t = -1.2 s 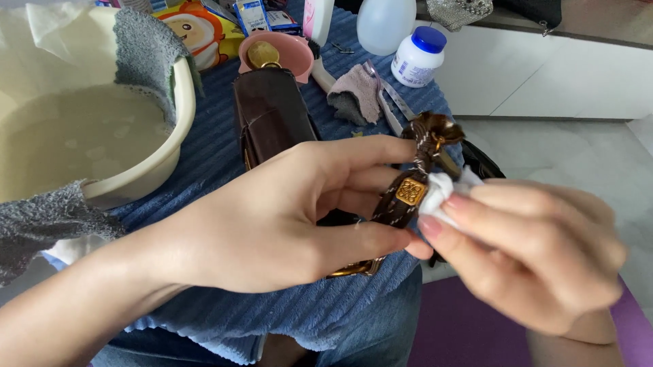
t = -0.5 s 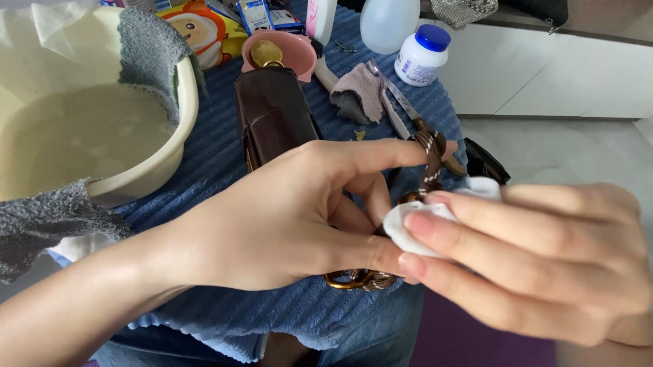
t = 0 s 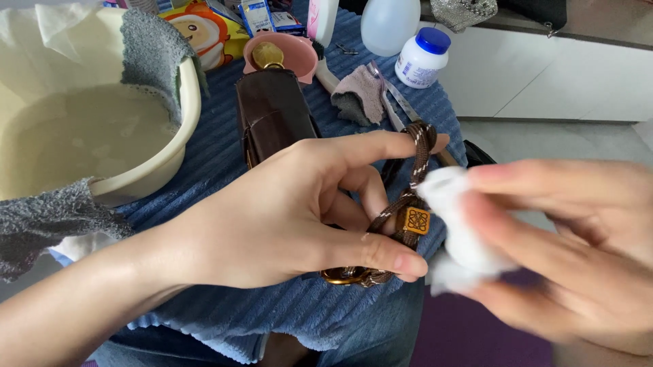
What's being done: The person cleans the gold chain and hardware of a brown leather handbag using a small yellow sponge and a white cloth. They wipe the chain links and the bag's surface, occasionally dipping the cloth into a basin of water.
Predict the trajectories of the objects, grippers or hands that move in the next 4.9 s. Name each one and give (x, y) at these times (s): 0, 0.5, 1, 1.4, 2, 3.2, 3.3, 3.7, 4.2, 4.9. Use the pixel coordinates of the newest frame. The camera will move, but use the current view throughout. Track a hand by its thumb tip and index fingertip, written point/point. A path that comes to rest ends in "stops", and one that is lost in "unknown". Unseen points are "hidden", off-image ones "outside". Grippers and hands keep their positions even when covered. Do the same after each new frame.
white cloth: (459, 232) (417, 254) (448, 232) (412, 244) (411, 289) (404, 242) (406, 247) (430, 240) (503, 179) (447, 188)
brown braided handbag strap with gold hardware: (412, 209) (428, 209) (444, 208) (432, 224) (381, 209) (358, 220) (360, 221) (377, 226) (378, 227) (379, 255)
left hand: (403, 270)/(429, 157) (401, 286)/(447, 184) (433, 301)/(459, 186) (464, 199)/(453, 191) (398, 92)/(433, 109) (370, 85)/(404, 90) (372, 87)/(415, 96) (399, 118)/(420, 132) (439, 160)/(450, 184) (419, 192)/(431, 181)
right hand: (472, 279)/(471, 208) (409, 260)/(410, 260) (425, 264)/(423, 291) (393, 263)/(387, 285) (406, 282)/(396, 271) (394, 244)/(368, 232) (396, 243)/(371, 233) (410, 254)/(412, 214) (529, 155)/(495, 111) (454, 192)/(456, 127)

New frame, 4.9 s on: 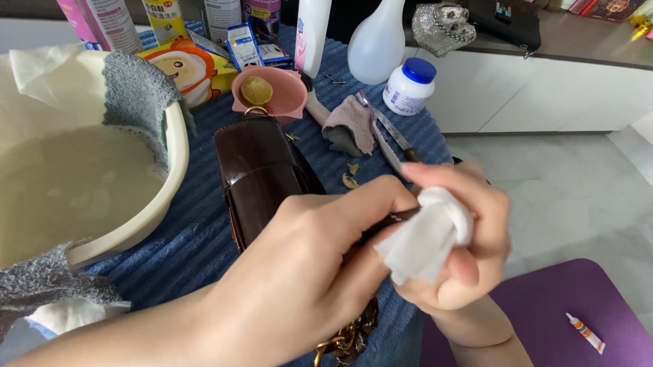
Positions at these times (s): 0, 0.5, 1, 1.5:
white cloth: (426, 236) (445, 250) (493, 206) (517, 182)
brown braided handbag strap with gold hardware: (362, 316) (363, 240) (359, 243) (347, 230)
left hand: (399, 246)/(410, 237) (413, 241)/(418, 236) (419, 244)/(423, 260) (407, 232)/(419, 243)
right hand: (433, 244)/(431, 173) (389, 222)/(426, 189) (458, 188)/(426, 226) (498, 180)/(471, 146)

